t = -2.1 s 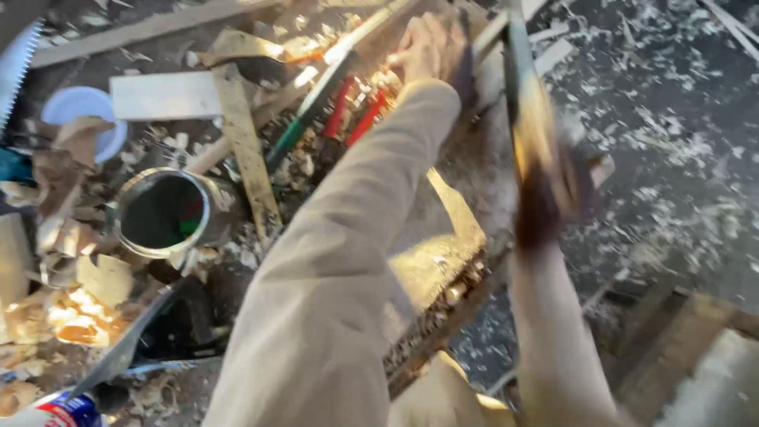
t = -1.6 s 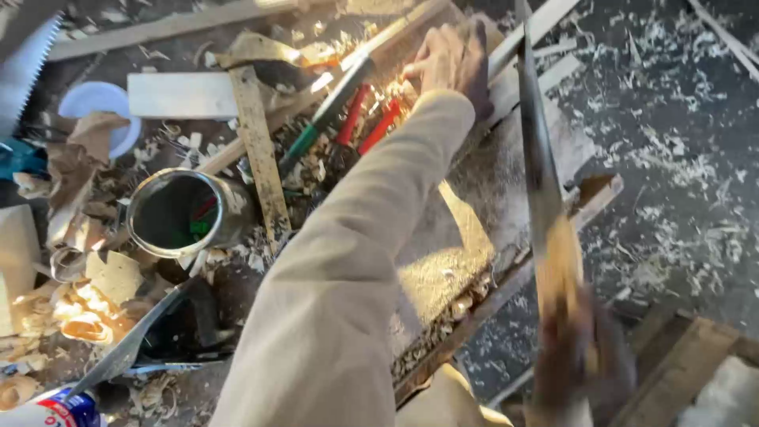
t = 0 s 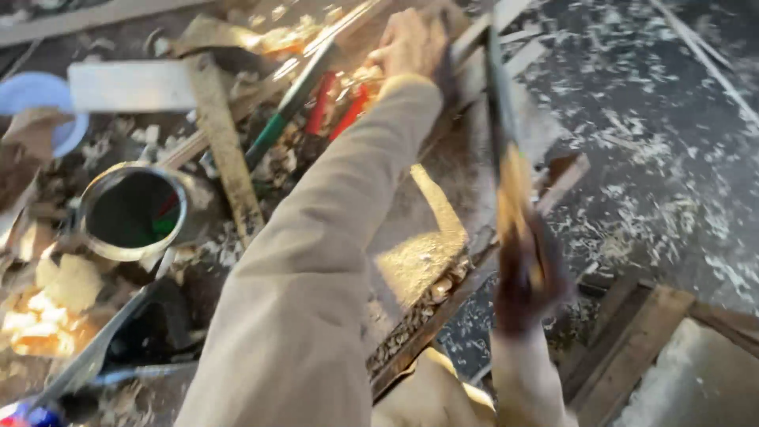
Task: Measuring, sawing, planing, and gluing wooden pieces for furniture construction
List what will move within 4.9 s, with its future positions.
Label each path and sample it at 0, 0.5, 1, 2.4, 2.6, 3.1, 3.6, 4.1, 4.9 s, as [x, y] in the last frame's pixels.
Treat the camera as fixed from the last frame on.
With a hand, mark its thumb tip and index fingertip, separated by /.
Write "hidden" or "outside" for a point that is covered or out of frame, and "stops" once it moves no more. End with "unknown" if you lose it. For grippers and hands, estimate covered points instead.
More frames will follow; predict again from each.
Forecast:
hand saw with wooden handle: [504, 136] [509, 86] [525, 26] hidden [543, 136] [566, 229] [565, 220] [558, 190] [570, 209]
wooden molding piece: [474, 36] [455, 45] [470, 36] hidden [517, 118] [507, 138] hidden hidden [508, 89]
left hand: [422, 44]/[430, 25] [425, 53]/[423, 55] [433, 71]/[430, 11] unknown
right hand: [519, 229]/[529, 216] [529, 140]/[522, 125] [549, 88]/[531, 56] unknown

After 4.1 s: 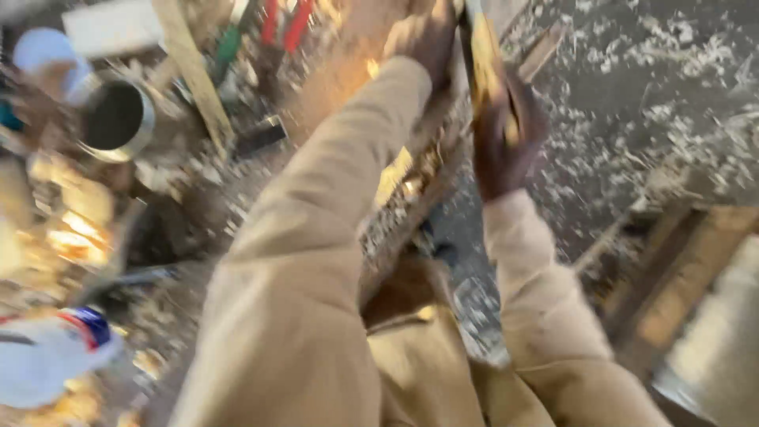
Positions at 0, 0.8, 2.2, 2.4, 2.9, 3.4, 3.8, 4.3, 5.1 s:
hand saw with wooden handle: [479, 47] [485, 56] [519, 208] [497, 109] [520, 213] [511, 216] [496, 74] [503, 118] [524, 233]
wooden molding piece: hidden [484, 10] hidden hidden [488, 50] [487, 45] [501, 30] hidden hidden
left hand: [447, 58]/[453, 31] [455, 69]/[455, 44] [462, 81]/[462, 60] [456, 71]/[459, 49] [456, 79]/[459, 55] [457, 89]/[457, 70] [471, 78]/[463, 69] [465, 70]/[463, 60] [473, 105]/[481, 85]
right hand: [517, 138]/[524, 117] [517, 159]/[515, 133] [535, 327]/[538, 312] [523, 200]/[527, 176] [550, 295]/[552, 272] [543, 354]/[552, 326] [527, 175]/[528, 146] [530, 188]/[532, 163] [557, 358]/[563, 334]

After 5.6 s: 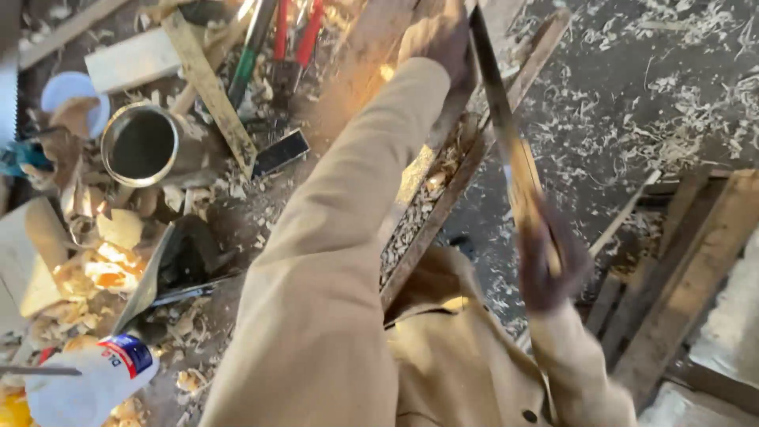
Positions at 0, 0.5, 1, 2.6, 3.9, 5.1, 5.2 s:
hand saw with wooden handle: [508, 130] outside [359, 38] [367, 175] hidden hidden hidden
wooden molding piece: [470, 9] [457, 19] [295, 259] outside outside outside outside
left hand: [450, 54]/[448, 22] [452, 35]/[445, 9] [302, 235]/[299, 246] outside outside outside outside
right hand: [525, 226]/[532, 205] [525, 49]/[519, 19] [314, 196]/[304, 161] [270, 228]/[286, 228] outside outside outside

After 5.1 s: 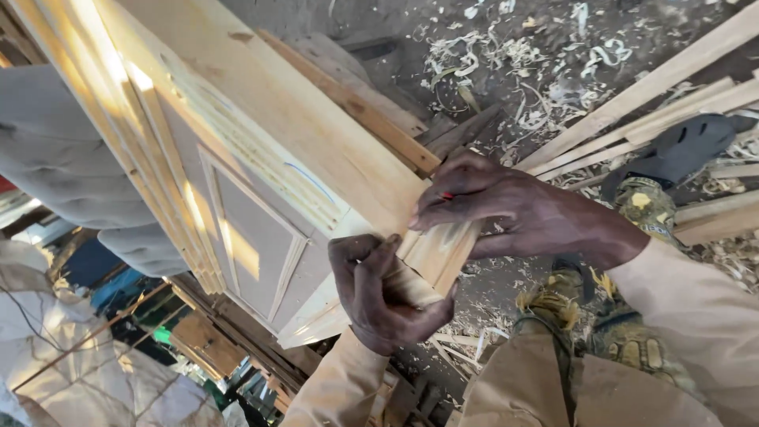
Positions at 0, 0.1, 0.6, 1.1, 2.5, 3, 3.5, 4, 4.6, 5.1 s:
wooden molding piece: [444, 253] [441, 250] [435, 249] [433, 252] [444, 255] [464, 272] [493, 278] [503, 267] [495, 265] [459, 268]
red pencil: [447, 197] [448, 198] [450, 199] [447, 199] [447, 190] [478, 216] [491, 228] [488, 236] [484, 246] [496, 223]
left hand: [451, 280]/[393, 241] [446, 283]/[393, 241] [452, 278]/[400, 230] [434, 282]/[389, 242] [441, 289]/[435, 275] [477, 304]/[456, 287] [485, 307]/[469, 294] [486, 302]/[470, 290] [481, 298]/[466, 285] [480, 334]/[456, 315]
right hand: [467, 267]/[420, 216] [461, 263]/[417, 217] [454, 252]/[418, 219] [448, 256]/[413, 222] [451, 262]/[421, 218] [463, 300]/[448, 235] [498, 239]/[505, 201] [449, 220]/[453, 207] [488, 249]/[484, 239] [504, 242]/[499, 228]

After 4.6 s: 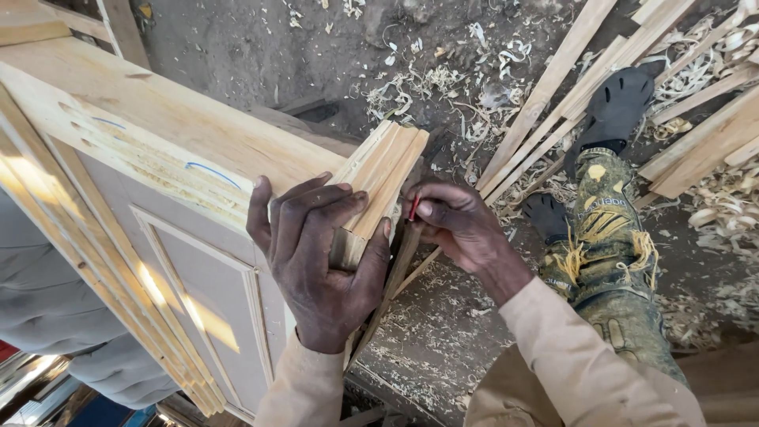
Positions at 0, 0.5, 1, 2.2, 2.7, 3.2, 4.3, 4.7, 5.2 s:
wooden molding piece: [382, 176] [366, 209] outside outside hidden hidden hidden hidden hidden
red pencil: [414, 208] [400, 164] hidden hidden hidden hidden hidden hidden hidden
left hand: [382, 219]/[360, 208] [393, 258]/[351, 237] outside outside unknown
right hand: [418, 209]/[411, 199] [418, 184]/[405, 168] outside unknown

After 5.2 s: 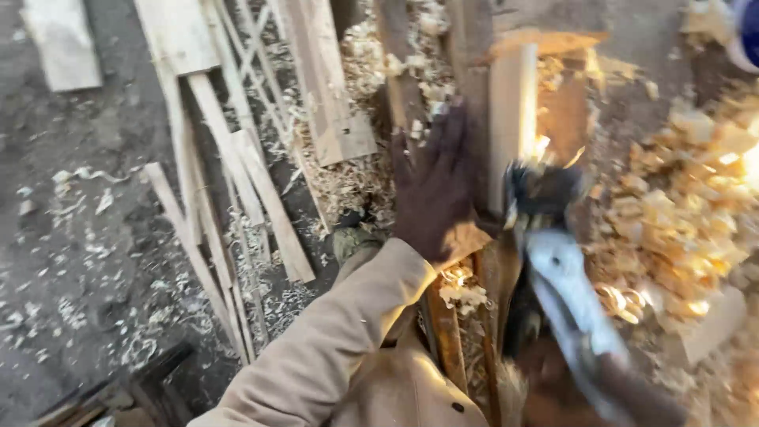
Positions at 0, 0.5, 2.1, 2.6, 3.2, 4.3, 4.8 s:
wooden molding piece: [512, 119] [517, 117] [508, 145] [503, 126] [513, 79] [510, 117] [487, 144]
metal hand plane: [557, 279] [559, 267] [572, 32] [561, 118] [552, 191] [554, 274] [558, 223]
left hand: [474, 205]/[473, 120] [475, 196]/[479, 122] [522, 221]/[470, 123] [500, 196]/[479, 126] [471, 180]/[471, 117] [451, 182]/[478, 118] [463, 186]/[468, 125]
right hand: [643, 360]/[635, 315] [635, 389]/[611, 330] [631, 18]/[596, 26] [578, 103]/[579, 92] [551, 252]/[555, 232] [591, 383]/[622, 346] [623, 332]/[608, 285]

